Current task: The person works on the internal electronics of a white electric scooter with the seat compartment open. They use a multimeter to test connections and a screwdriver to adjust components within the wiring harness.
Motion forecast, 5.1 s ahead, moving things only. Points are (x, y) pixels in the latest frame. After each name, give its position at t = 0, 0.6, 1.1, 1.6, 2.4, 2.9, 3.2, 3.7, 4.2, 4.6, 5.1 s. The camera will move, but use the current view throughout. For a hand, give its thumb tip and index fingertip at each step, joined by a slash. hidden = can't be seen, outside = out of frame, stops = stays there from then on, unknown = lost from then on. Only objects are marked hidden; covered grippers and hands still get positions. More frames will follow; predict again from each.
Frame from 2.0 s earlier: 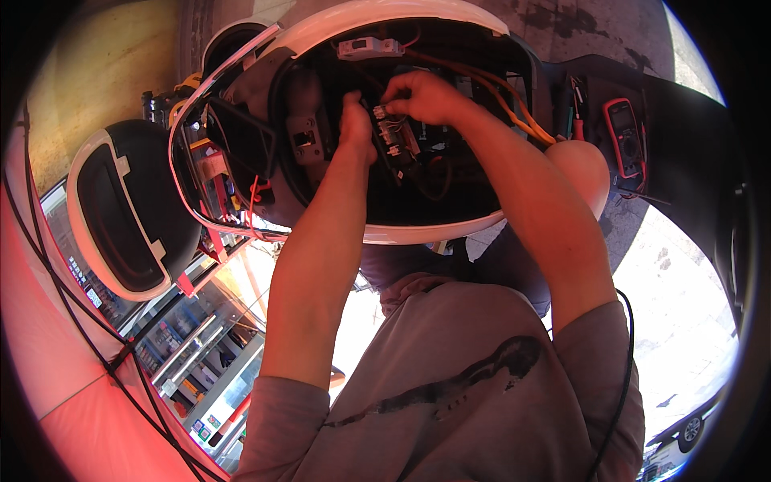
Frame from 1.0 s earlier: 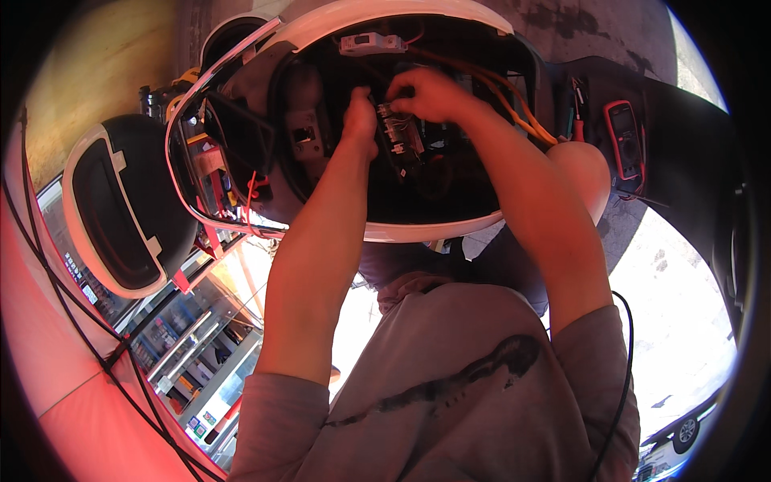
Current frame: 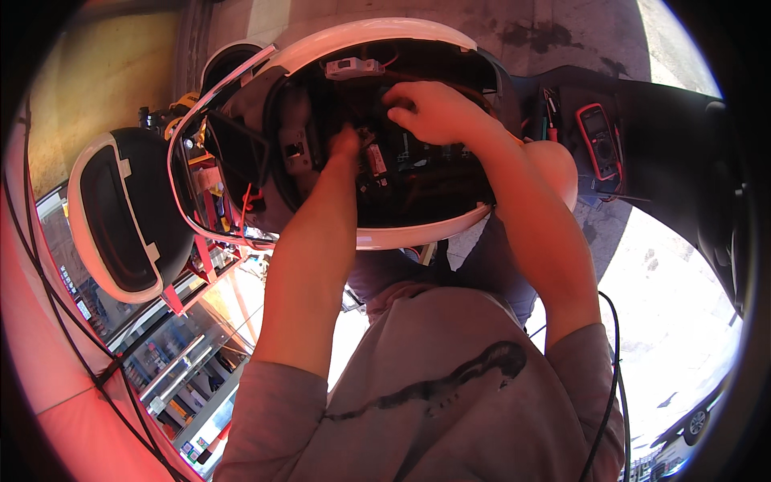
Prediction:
black power cable with plug: hidden hidden hidden (444, 228) hidden hidden hidden hidden hidden (461, 222) (453, 218)
left hand: (349, 121)/(358, 131) (418, 327)/(443, 301) (414, 262)/(416, 254) (422, 256)/(425, 249) (410, 255)/(409, 257) (400, 261)/(400, 265) (409, 247)/(405, 243) (418, 250)/(419, 246) (405, 243)/(405, 241) (445, 219)/(447, 229) (446, 221)/(448, 230)
right hand: (398, 113)/(395, 100) (619, 259)/(606, 241) (487, 233)/(489, 235) (499, 217)/(502, 219) (468, 204)/(477, 204) (452, 202)/(453, 204) (467, 208)/(465, 212) (460, 206)/(462, 210) (448, 200)/(451, 202) (453, 205)/(455, 205) (497, 207)/(498, 207)

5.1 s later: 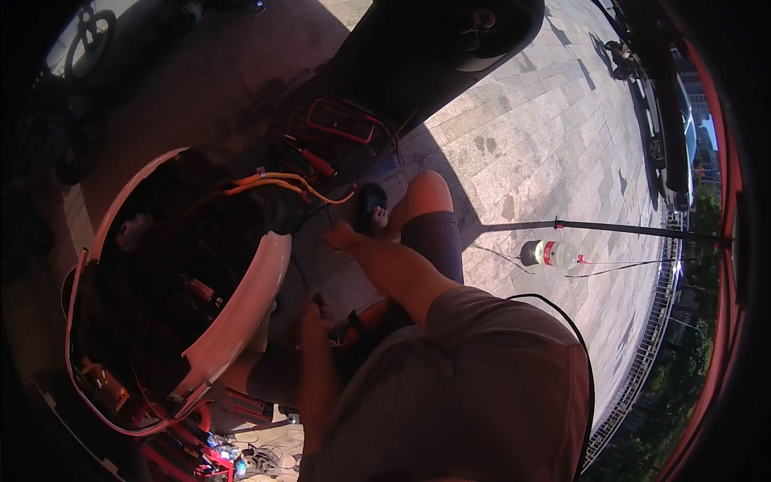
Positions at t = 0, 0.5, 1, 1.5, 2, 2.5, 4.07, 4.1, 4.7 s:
black power cable with plug: (306, 284) (297, 282) (300, 272) (310, 265) (322, 257) (323, 259) (331, 271) stops
left hand: (312, 294)/(318, 298) (294, 297)/(303, 299) (306, 285)/(315, 284) (313, 265)/(305, 261) (300, 261)/(309, 258) (310, 268)/(317, 261) (307, 254)/(312, 256) (308, 254)/(313, 255) (317, 258)/(318, 255)
right hand: (336, 247)/(336, 246) (326, 235)/(324, 234) (319, 246)/(313, 244) (318, 253)/(316, 256) (317, 247)/(317, 251) (318, 242)/(317, 247) (311, 243)/(309, 244) (311, 243)/(308, 244) (308, 250)/(305, 252)

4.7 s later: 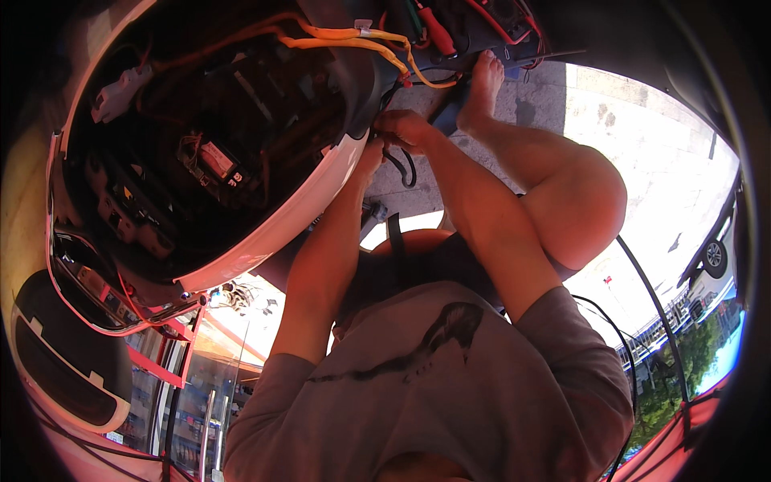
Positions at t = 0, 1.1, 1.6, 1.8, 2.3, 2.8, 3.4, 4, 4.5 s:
black power cable with plug: (392, 158) (393, 157) (389, 146) (391, 142) (385, 129) (385, 135) (379, 132) (405, 142) (405, 142)
left hand: (382, 137)/(385, 132) (356, 123)/(370, 124) (360, 114)/(376, 120) (359, 110)/(378, 118) (357, 111)/(367, 118) (355, 113)/(368, 116) (357, 112)/(370, 119) (340, 162)/(334, 164) (290, 229)/(286, 218)
right hand: (375, 123)/(371, 123) (371, 130)/(368, 128) (399, 107)/(397, 111) (402, 103)/(398, 108) (381, 135)/(389, 123) (381, 138)/(390, 130) (385, 140)/(397, 125) unknown

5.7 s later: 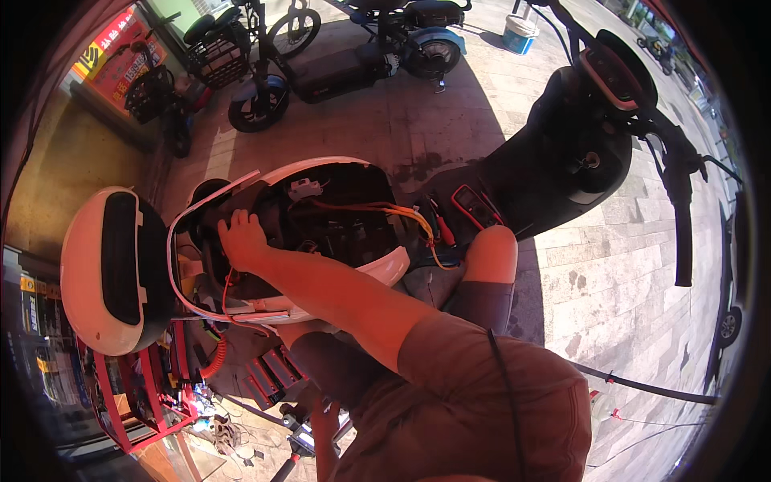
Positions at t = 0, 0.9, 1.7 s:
black smartphone: (225, 240) (333, 264) (401, 254)
left hand: (340, 401)/(329, 392) (331, 283)/(343, 250) (384, 259)/(409, 252)
right hand: (232, 251)/(224, 215) (365, 306)/(352, 241) (404, 203)/(387, 207)

